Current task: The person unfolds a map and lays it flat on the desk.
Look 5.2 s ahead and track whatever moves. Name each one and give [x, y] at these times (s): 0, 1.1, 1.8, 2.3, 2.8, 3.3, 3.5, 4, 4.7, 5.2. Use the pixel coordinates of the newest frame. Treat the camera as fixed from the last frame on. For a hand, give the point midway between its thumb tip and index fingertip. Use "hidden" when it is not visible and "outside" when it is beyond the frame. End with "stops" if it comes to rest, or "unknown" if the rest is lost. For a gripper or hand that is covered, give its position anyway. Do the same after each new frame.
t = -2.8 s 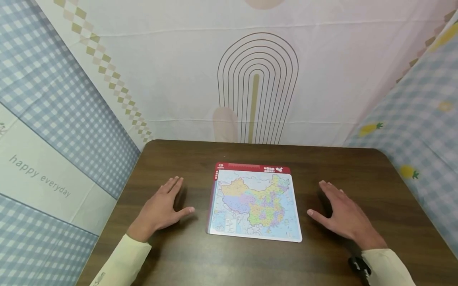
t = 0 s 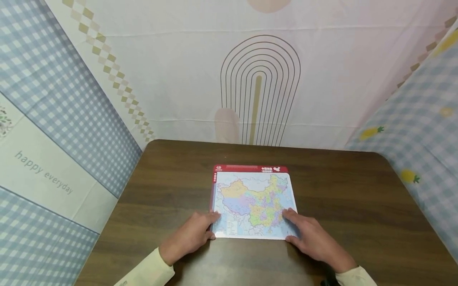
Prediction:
folding map of China with red border: [254, 202] [248, 201] [248, 202] [250, 202] [250, 201] [250, 200] [251, 200] [250, 199] [249, 194] [248, 192]
left hand: [221, 226] [231, 243] [230, 237] [209, 194] [206, 181] [210, 184] [210, 185] [209, 188] [208, 197] [209, 207]
right hand: [285, 224] [291, 210] [286, 211] [255, 228] [230, 237] [229, 241] [229, 240] [235, 240] [252, 232] [263, 227]

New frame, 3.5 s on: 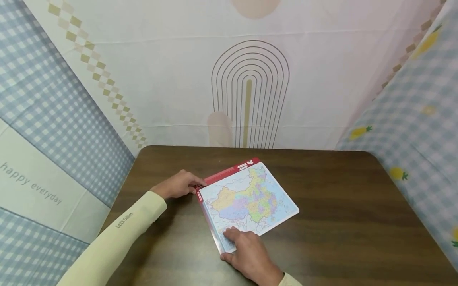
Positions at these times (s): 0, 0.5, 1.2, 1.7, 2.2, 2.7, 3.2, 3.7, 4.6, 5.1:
folding map of China with red border: [245, 203] [244, 201] [243, 197] [242, 195] stops
left hand: [204, 189] [203, 192] [202, 201] [204, 212] [208, 224] [211, 227] [212, 222] stops
right hand: [224, 244] [230, 243] [247, 235] [258, 230] [269, 223] [273, 221] [264, 224] [248, 224] [231, 223] [236, 220]

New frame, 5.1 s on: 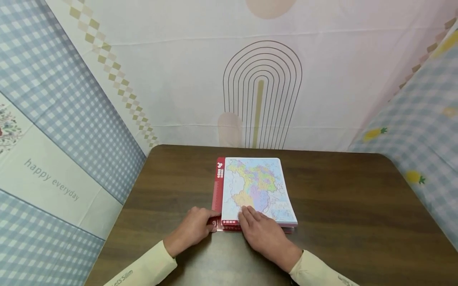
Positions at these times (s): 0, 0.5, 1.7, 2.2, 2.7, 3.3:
folding map of China with red border: [253, 193] [256, 191] [257, 192] [262, 194] [265, 193] [263, 198]
left hand: [222, 221] [221, 222] [215, 225] [191, 224] [173, 221] [157, 220]
right hand: [245, 220] [259, 212] [306, 209] [341, 217] [365, 236] [358, 241]

